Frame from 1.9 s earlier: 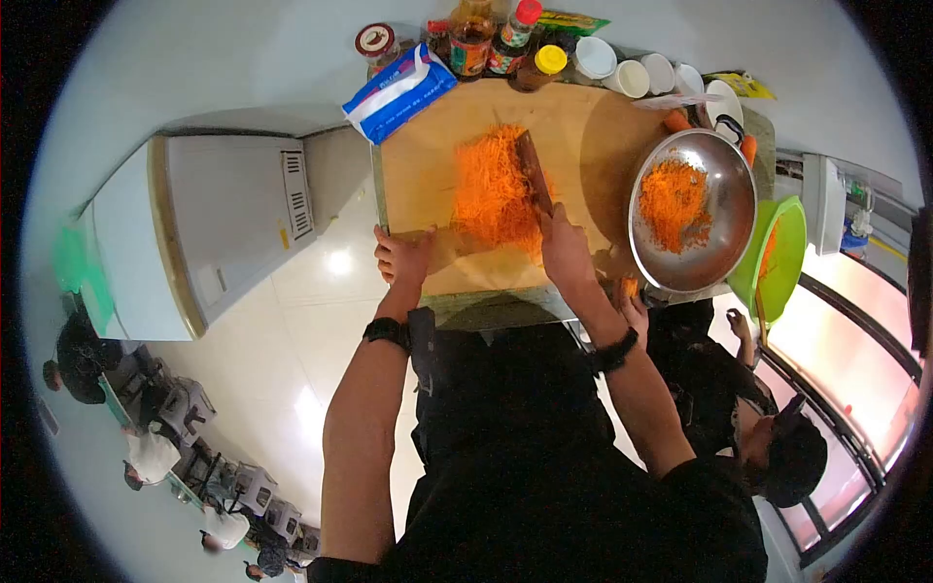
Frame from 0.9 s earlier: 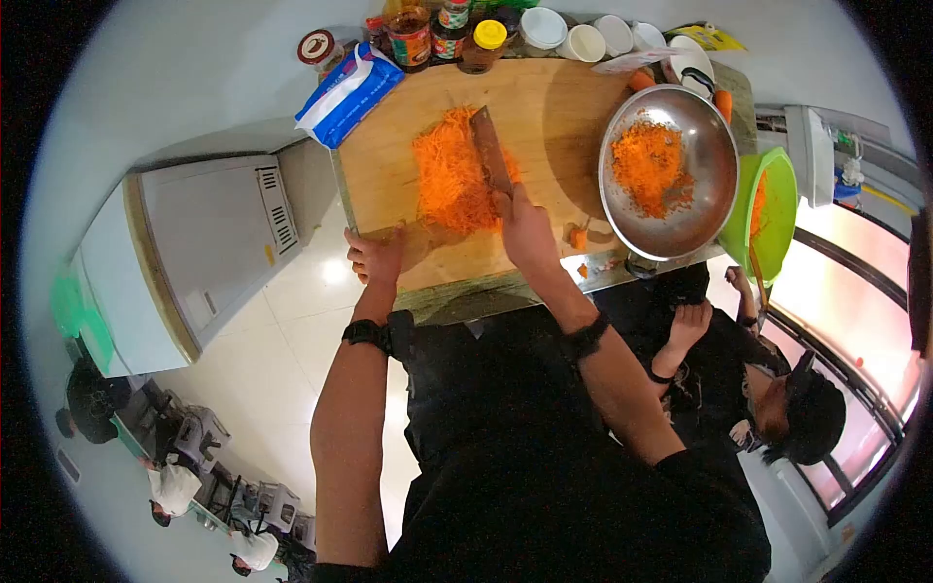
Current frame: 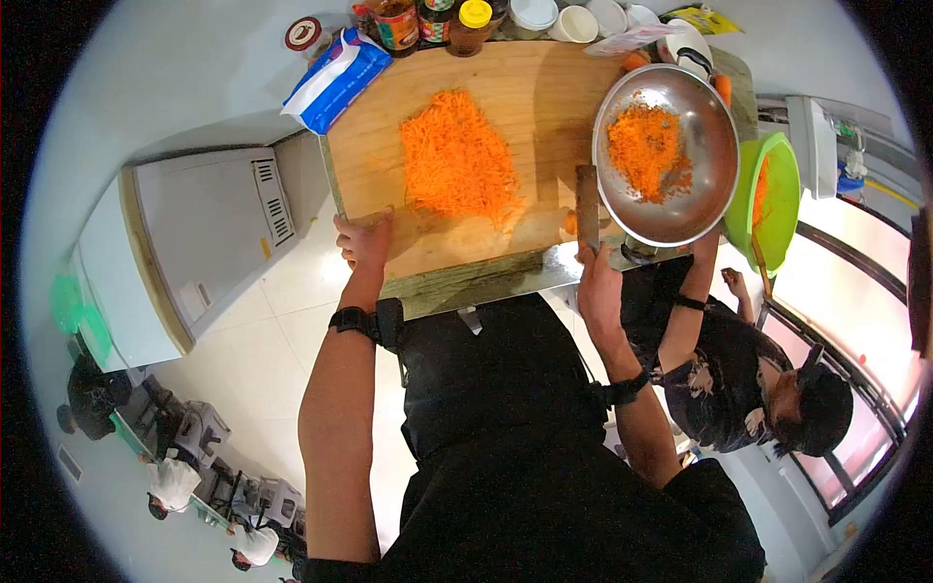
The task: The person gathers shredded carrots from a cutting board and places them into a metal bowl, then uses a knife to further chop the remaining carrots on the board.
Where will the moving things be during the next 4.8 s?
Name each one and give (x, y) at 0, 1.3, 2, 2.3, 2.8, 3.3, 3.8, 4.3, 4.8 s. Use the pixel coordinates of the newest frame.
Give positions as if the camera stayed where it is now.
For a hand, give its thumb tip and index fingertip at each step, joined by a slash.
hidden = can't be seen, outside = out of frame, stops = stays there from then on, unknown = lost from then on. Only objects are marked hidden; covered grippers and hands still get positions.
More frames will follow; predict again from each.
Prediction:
kitchen cleaver: (588, 211) (554, 145) (489, 185) (465, 174) (492, 144) (533, 155) (513, 148) (493, 166) (488, 169)
right hand: (586, 253)/(591, 255) (558, 195)/(566, 190) (516, 237)/(520, 214) (491, 219)/(500, 208) (503, 187)/(513, 186) (544, 205)/(553, 187) (523, 196)/(530, 191) (511, 225)/(516, 212) (514, 211)/(524, 208)

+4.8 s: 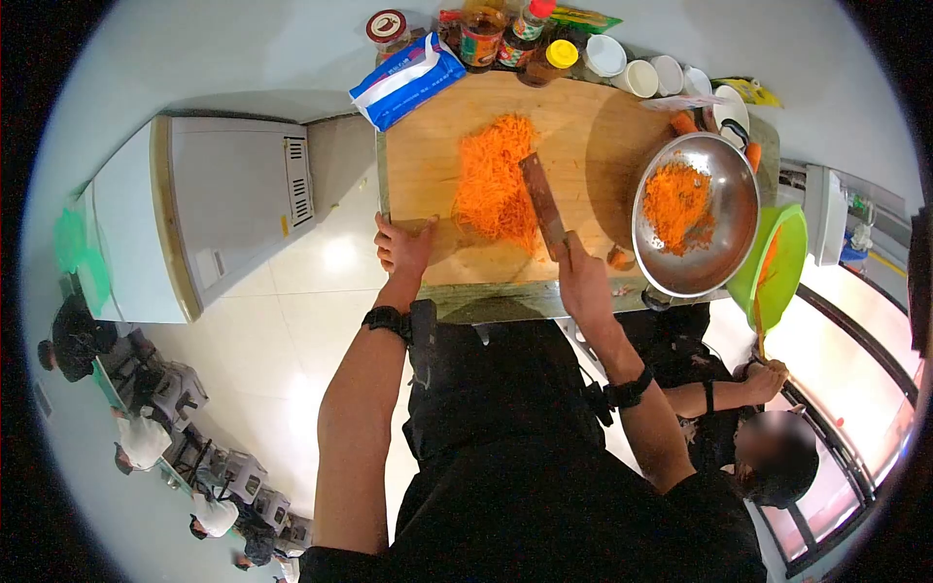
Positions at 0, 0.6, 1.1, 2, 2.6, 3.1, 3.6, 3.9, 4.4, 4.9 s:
kitchen cleaver: (542, 201) (534, 197) (534, 199) (532, 192) (520, 164) (511, 136) (486, 144) (528, 151) (526, 172) (507, 177)
right hand: (560, 245)/(567, 243) (547, 239)/(556, 231) (553, 242)/(562, 236) (560, 237)/(566, 225) (540, 204)/(551, 196) (555, 176)/(553, 160) (545, 166)/(537, 153) (554, 200)/(558, 190) (539, 214)/(550, 216) (520, 225)/(534, 217)

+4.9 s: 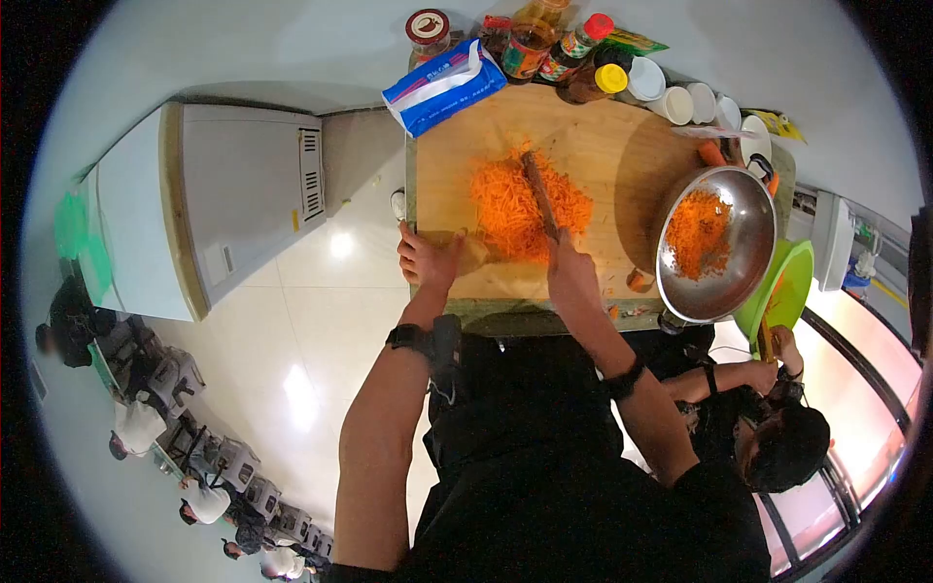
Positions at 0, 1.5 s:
kitchen cleaver: (539, 195) (558, 191)
right hand: (550, 245)/(563, 236) (572, 238)/(580, 232)

